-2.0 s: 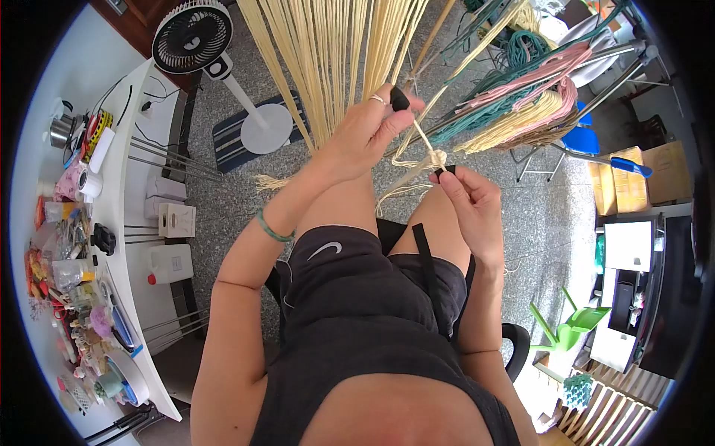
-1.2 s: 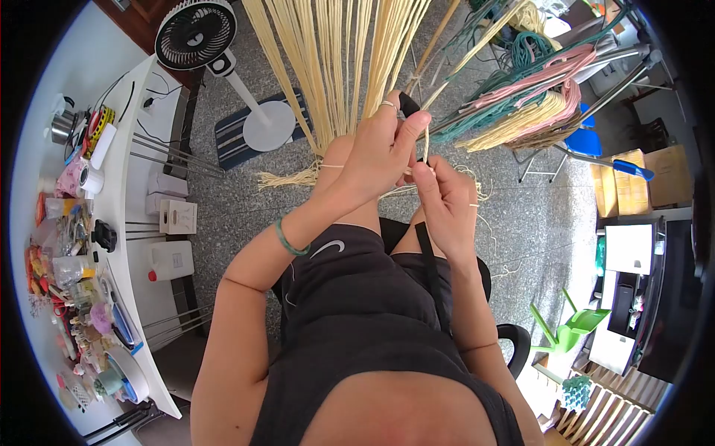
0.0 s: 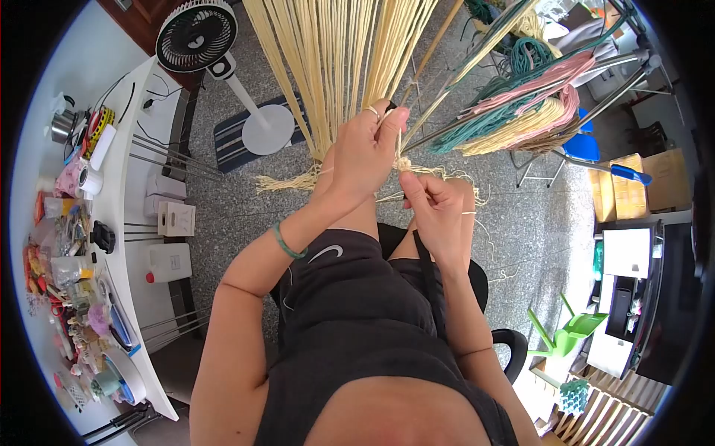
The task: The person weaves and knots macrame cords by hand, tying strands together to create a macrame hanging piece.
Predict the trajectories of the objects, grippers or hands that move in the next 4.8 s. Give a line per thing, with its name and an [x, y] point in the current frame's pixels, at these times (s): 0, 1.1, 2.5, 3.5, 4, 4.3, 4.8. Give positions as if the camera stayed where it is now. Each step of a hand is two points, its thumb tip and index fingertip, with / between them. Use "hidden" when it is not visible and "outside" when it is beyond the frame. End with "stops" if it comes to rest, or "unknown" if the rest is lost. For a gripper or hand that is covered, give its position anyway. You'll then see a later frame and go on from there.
knotted cream cord bundle: [402, 164] [451, 183] [436, 169] [432, 183] [464, 210] [482, 152] [445, 139]
left hand: [402, 110]/[396, 135] [425, 129]/[422, 150] [384, 95]/[404, 120] [386, 94]/[402, 124] [412, 112]/[416, 148] [391, 83]/[403, 111] [447, 156]/[446, 138]
right hand: [407, 176]/[409, 203] [448, 185]/[444, 192] [439, 166]/[438, 177] [427, 179]/[423, 190] [453, 207]/[450, 223] [480, 172]/[474, 179] [458, 155]/[461, 168]

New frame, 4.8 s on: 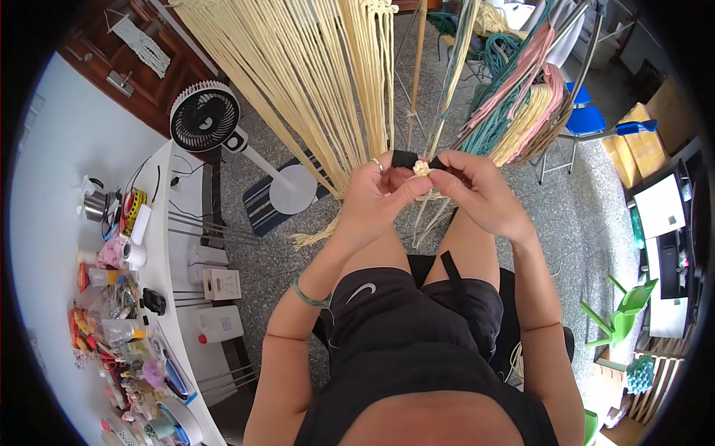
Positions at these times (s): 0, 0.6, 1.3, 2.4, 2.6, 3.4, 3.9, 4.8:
knotted cream cord bundle: [421, 168] [373, 90] outside [414, 17] [416, 15] [419, 16] [422, 8] [412, 19]
cream macrame piece with long fringe: [311, 72] [311, 72] [311, 72] [305, 37] stops
left hand: [427, 183]/[424, 166] [380, 98]/[381, 98] [502, 2]/outside [384, 40]/[376, 40] [393, 38]/[385, 38] [391, 23]/[390, 35] [393, 27]/[380, 30] [395, 34]/[399, 38]
right hand: [434, 178]/[443, 188] [461, 126]/[480, 128] [505, 14]/[498, 20] [400, 22]/[392, 30] [392, 33]/[398, 42] [401, 28]/[400, 40] [403, 24]/[405, 36] [411, 33]/[419, 45]

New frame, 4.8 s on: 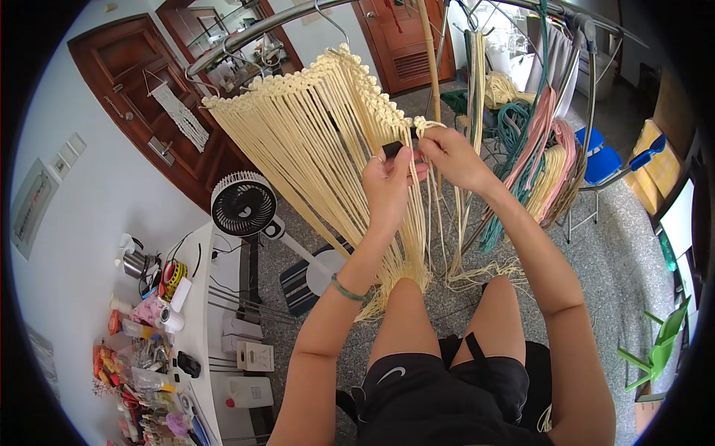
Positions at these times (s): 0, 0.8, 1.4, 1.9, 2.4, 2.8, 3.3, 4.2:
knotted cream cord bundle: [421, 126] [416, 125] [419, 136] [413, 140] [411, 139] [413, 140] [418, 131] [402, 142]
left hand: [406, 147]/[411, 148] [400, 145]/[399, 145] [391, 139]/[396, 143] [389, 140]/[387, 140] [393, 147]/[390, 145] [397, 149]/[397, 145] [403, 156]/[398, 149] [63, 305]/[60, 310]
right hand: [422, 142]/[430, 152] [409, 137]/[414, 156] [423, 129]/[418, 142] [427, 135]/[418, 154] [417, 154]/[414, 158] [409, 151]/[406, 160] [413, 148]/[414, 161] [401, 148]/[403, 159]

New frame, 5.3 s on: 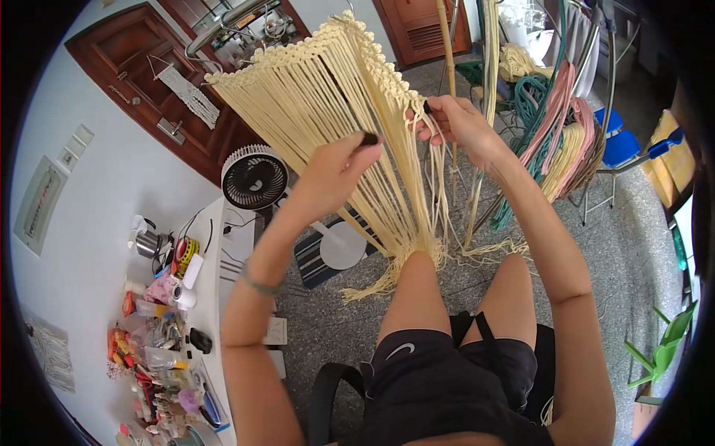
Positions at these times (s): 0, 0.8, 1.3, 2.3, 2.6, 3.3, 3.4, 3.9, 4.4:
knotted cream cord bundle: [419, 111] [417, 107] [416, 114] [415, 112] [409, 105] [422, 98] [423, 99] [418, 100] [425, 97]
left hand: [376, 153]/[369, 153] [416, 133]/[412, 126] [396, 111]/[400, 117] [400, 89]/[389, 106] [393, 82]/[382, 97] [409, 111]/[405, 117] [409, 114]/[403, 118] [410, 126]/[408, 127] [415, 97]/[408, 108]
right hand: [434, 97]/[412, 118] [430, 106]/[414, 123] [427, 109]/[436, 122] [416, 122]/[421, 139] [415, 115]/[417, 133] [415, 99]/[408, 108] [415, 100]/[410, 108] [415, 102]/[412, 108] [427, 104]/[420, 120]

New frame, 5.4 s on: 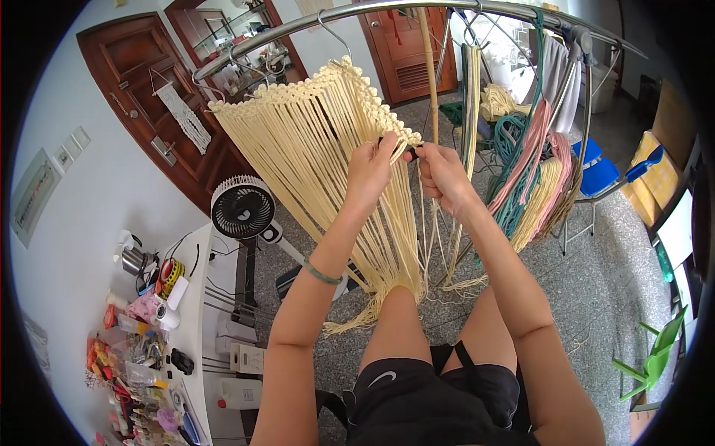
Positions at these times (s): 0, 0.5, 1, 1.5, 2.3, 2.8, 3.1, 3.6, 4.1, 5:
knotted cream cord bundle: [412, 140] [421, 135] [421, 134] [416, 138] [404, 150] [398, 151] [403, 152] [401, 152] [393, 154] [391, 155]
cream macrame piece with long fringe: [330, 151] [333, 150] [335, 150] [332, 151] [323, 144] [322, 140] stops
left hand: [392, 133]/[403, 152] [415, 136]/[410, 148] [416, 135]/[413, 144] [400, 129]/[412, 149] [387, 164]/[391, 167] [390, 185]/[397, 186] [378, 173]/[371, 173] [400, 167]/[384, 154] [384, 162]/[369, 155] [381, 163]/[372, 155]
right hand: [423, 148]/[412, 160] [408, 151]/[402, 162] [402, 151]/[395, 152] [422, 148]/[417, 160] [437, 191]/[438, 202] [403, 173]/[404, 168] [407, 166]/[409, 171] [403, 172]/[415, 171] [541, 173]/[521, 167] [653, 266]/[645, 264]

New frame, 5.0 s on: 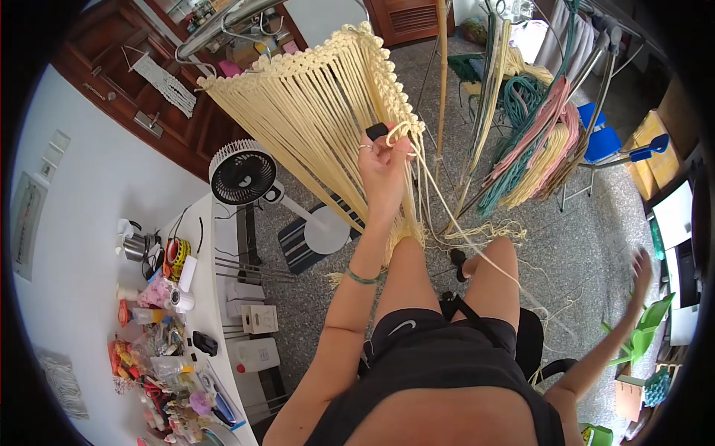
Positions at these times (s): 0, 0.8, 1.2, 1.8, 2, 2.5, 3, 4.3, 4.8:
knotted cream cord bundle: [414, 130] [420, 128] [415, 128] [418, 127] [418, 131] [428, 117] [434, 120] stops
left hand: [405, 139]/[394, 129] [396, 125]/[402, 134] [377, 108]/[375, 117] [397, 98]/[387, 109] [393, 92]/[384, 103] [385, 100]/[388, 114] [389, 68]/[381, 79] [431, 127]/[423, 141] [419, 133]/[417, 138]
right hand: [647, 256]/[640, 251] [429, 152]/[435, 160] [443, 164]/[449, 183] [422, 140]/[420, 165] [424, 147]/[420, 164] [414, 114]/[414, 124] [416, 122]/[422, 136] [413, 156]/[412, 176] [436, 130]/[439, 139]

